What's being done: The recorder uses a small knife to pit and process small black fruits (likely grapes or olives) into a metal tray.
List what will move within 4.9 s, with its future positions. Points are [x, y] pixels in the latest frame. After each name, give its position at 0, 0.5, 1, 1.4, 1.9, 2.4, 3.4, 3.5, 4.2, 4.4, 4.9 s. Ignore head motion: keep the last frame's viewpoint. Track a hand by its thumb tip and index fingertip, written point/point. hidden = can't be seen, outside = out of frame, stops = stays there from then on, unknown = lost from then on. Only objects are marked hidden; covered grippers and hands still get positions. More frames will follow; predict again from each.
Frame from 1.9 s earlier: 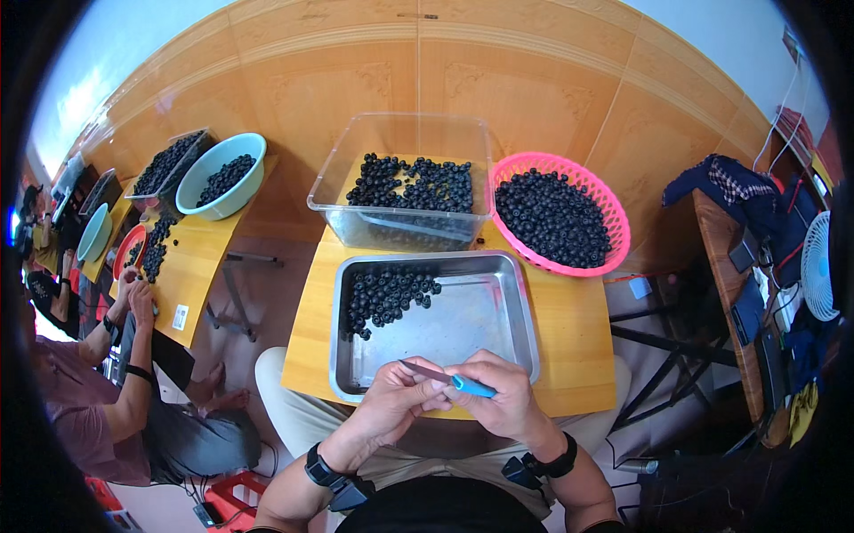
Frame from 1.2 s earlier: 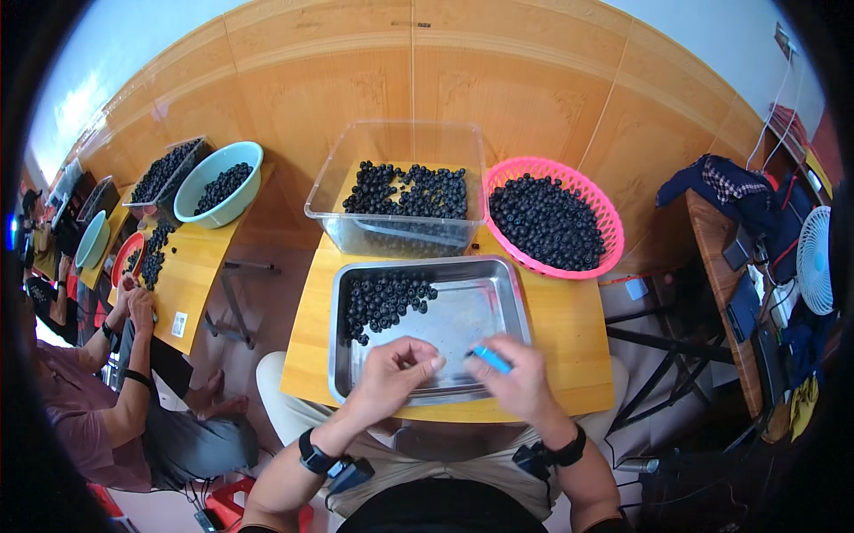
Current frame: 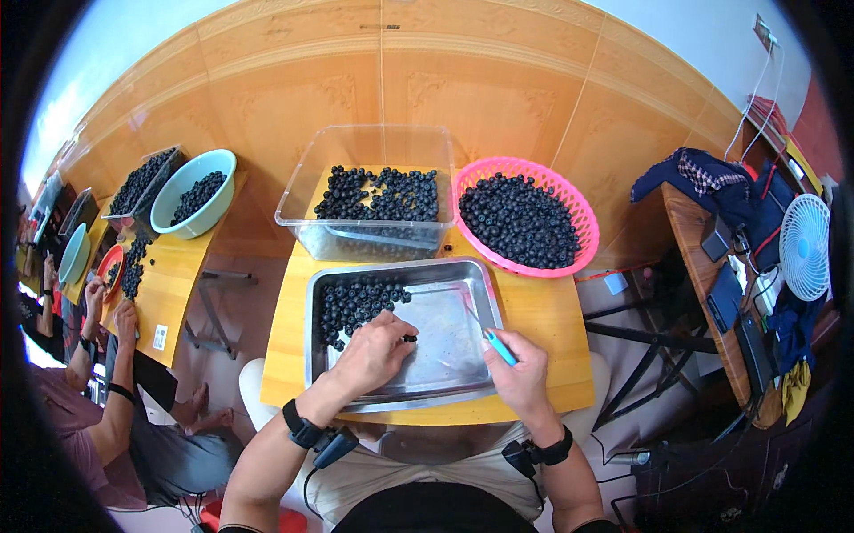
small knife with blue handle: [488, 334] [455, 356] [436, 368] [429, 372] [428, 376] [428, 381] [495, 320] [490, 323] [452, 360] [445, 363] [435, 372]
small black fruit: [410, 338] [404, 342] [398, 349] [398, 353] [395, 359] [413, 384] hidden hidden hidden hidden hidden
left hand: [410, 346]/[411, 334] [393, 343]/[396, 331] [385, 350]/[389, 342] [384, 359]/[389, 348] [380, 366]/[389, 353] [401, 380]/[409, 372] [362, 350]/[363, 344] [362, 350]/[363, 345] [392, 376]/[394, 367] [381, 367]/[387, 359] [373, 362]/[381, 355]
right hand: [486, 348]/[489, 335] [451, 368]/[454, 355] [435, 379]/[439, 362] [428, 387]/[435, 365] [427, 389]/[435, 368] [418, 389]/[423, 359] [497, 325]/[504, 308] [492, 331]/[499, 314] [450, 370]/[451, 355] [445, 374]/[446, 360] [434, 381]/[434, 368]

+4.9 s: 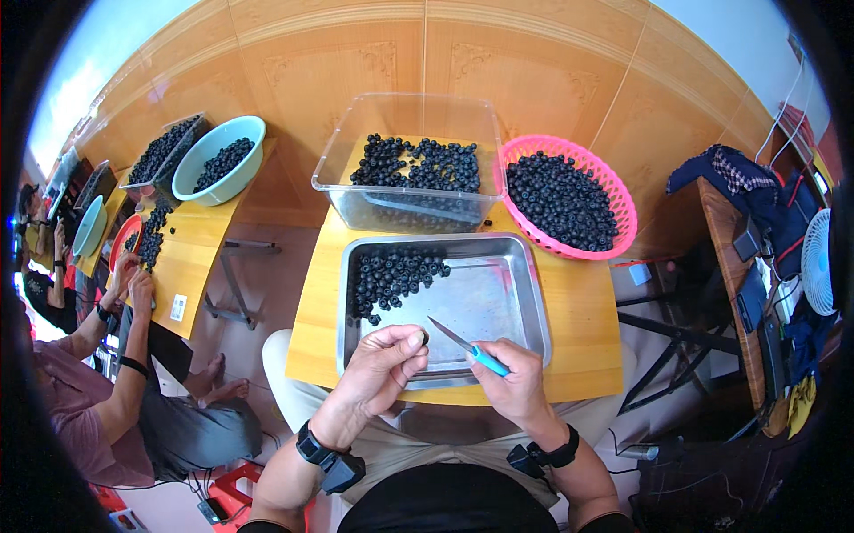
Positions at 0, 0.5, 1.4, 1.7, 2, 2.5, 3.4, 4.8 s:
small knife with blue handle: [474, 350] [464, 353] [457, 364] [491, 334] [450, 365] [456, 366] [569, 236] [467, 341]
small black fruit: [423, 337] [425, 340] [425, 347] [423, 363] [439, 370] [443, 383] hidden hidden
left hand: [410, 337]/[419, 331] [414, 343]/[419, 329] [410, 352]/[413, 341] [407, 363]/[412, 354] [424, 367]/[429, 352] [434, 379]/[433, 369] [375, 332]/[379, 329] [427, 352]/[435, 344]
right hand: [472, 360]/[473, 347] [463, 366]/[471, 347] [457, 377]/[464, 353] [483, 347]/[491, 330] [444, 378]/[445, 348] [447, 385]/[441, 376] [562, 245]/[571, 233] [460, 357]/[463, 338]

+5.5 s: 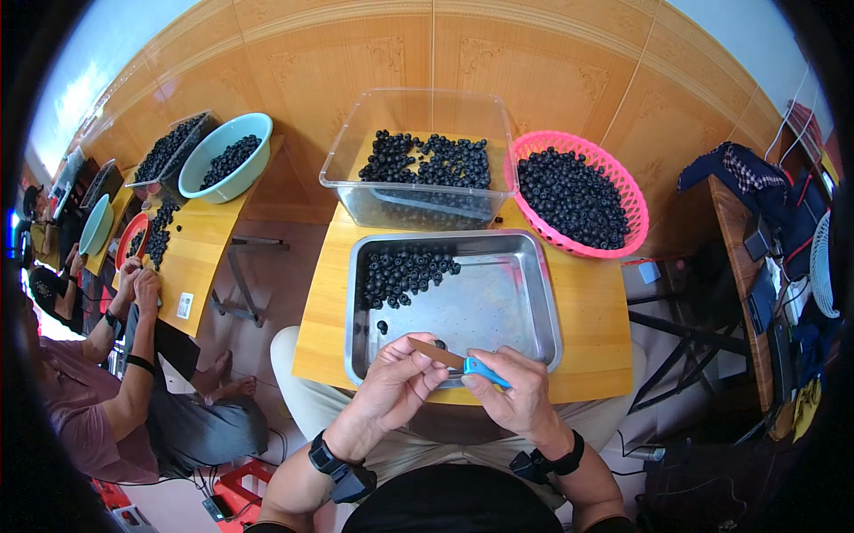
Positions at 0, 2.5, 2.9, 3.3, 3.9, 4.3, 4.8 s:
small knife with blue handle: [464, 364] [568, 253] [574, 245] [570, 287] [549, 313] [534, 321] [495, 340]
small black fruit: [382, 326] [382, 326] hidden hidden hidden hidden [421, 329]
left hand: [422, 351]/[431, 339] [417, 362]/[413, 345] [394, 349]/[396, 333] [393, 333]/[393, 321] [380, 335]/[380, 331] [384, 332]/[387, 325] [412, 327]/[415, 323]
right hand: [464, 379]/[473, 353] [554, 267]/[564, 247] [571, 254]/[577, 243] [562, 296]/[566, 288] [540, 322]/[544, 313] [529, 332]/[531, 324] [492, 350]/[495, 339]

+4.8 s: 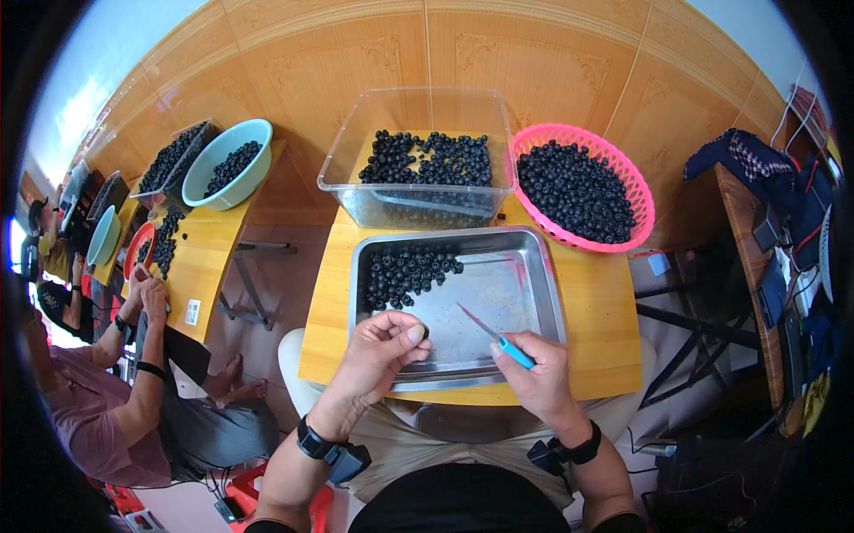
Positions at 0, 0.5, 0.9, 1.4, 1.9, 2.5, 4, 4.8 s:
small knife with blue handle: [499, 340] [471, 350] [467, 354] [465, 360] [470, 357] [490, 342] [556, 246] [502, 331]
small black fruit: [423, 330] [427, 332] [429, 335] [427, 336] [424, 351] [426, 365] hidden hidden
left hand: [415, 329]/[418, 325] [411, 332]/[419, 322] [416, 338]/[420, 325] [412, 343]/[420, 331] [409, 352]/[418, 343] [411, 365]/[419, 356] [404, 318]/[405, 303] [424, 326]/[436, 313]
right hand: [496, 350]/[499, 339] [469, 365]/[475, 348] [466, 371]/[472, 350] [466, 373]/[474, 350] [473, 373]/[477, 347] [484, 358]/[491, 338] [556, 258]/[566, 238] [503, 340]/[507, 320]

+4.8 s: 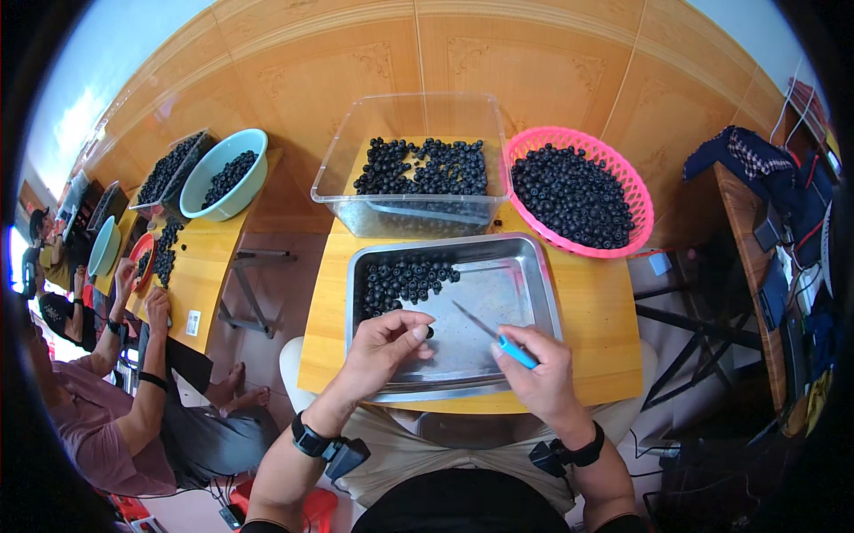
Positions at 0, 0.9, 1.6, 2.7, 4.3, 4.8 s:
small knife with blue handle: [499, 340] [456, 355] [453, 370] [439, 376] [573, 282] [473, 368]
small black fruit: [428, 332] [445, 360] [433, 353] [431, 382] hidden hidden
left hand: [421, 336]/[433, 322] [430, 363]/[442, 352] [416, 361]/[425, 345] [416, 377]/[427, 367] [417, 341]/[419, 331] [412, 343]/[423, 331]
right hand: [500, 349]/[504, 329] [452, 367]/[454, 351] [453, 384]/[459, 358] [436, 394]/[437, 360] [565, 291]/[573, 278] [473, 382]/[480, 357]

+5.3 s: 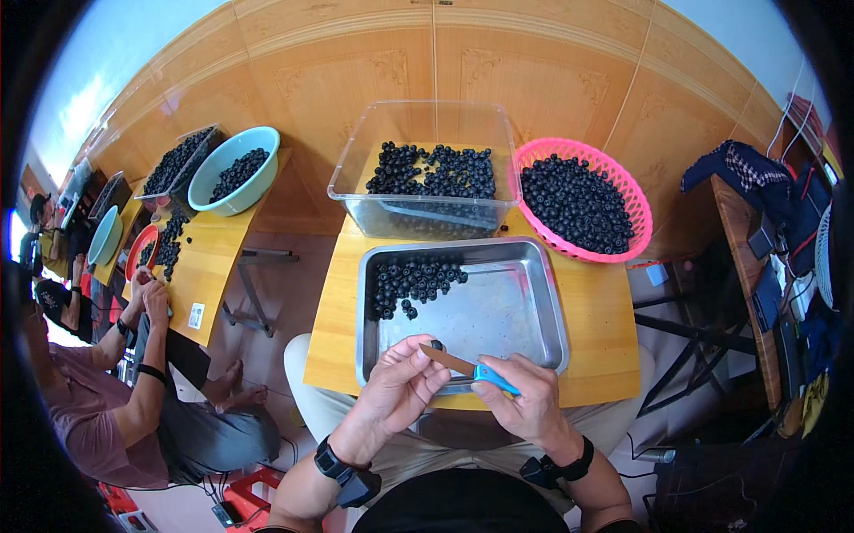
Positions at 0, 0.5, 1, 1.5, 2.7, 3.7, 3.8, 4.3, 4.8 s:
small knife with blue handle: [475, 372] [513, 342] [455, 382] [548, 288] [539, 312] [500, 328] [494, 334] [483, 356] [490, 347]
small black fruit: [435, 346] [427, 372] hidden hidden hidden hidden hidden hidden hidden
small black fruit: hidden hidden hidden hidden [486, 308] [474, 341] [469, 340] [460, 340] [448, 365]
left hand: [418, 350]/[430, 338] [411, 369]/[423, 362] [432, 377]/[438, 365] [454, 359]/[454, 353] [480, 321]/[479, 308] [465, 348]/[476, 335] [460, 346]/[470, 334] [448, 344]/[458, 336] [435, 364]/[445, 356]
right hand: [474, 386]/[483, 358] [504, 359]/[511, 339] [453, 393]/[458, 361] [539, 303]/[547, 281] [533, 322]/[536, 310] [489, 346]/[485, 334] [487, 351]/[486, 334] [484, 369]/[487, 346] [492, 363]/[496, 340]

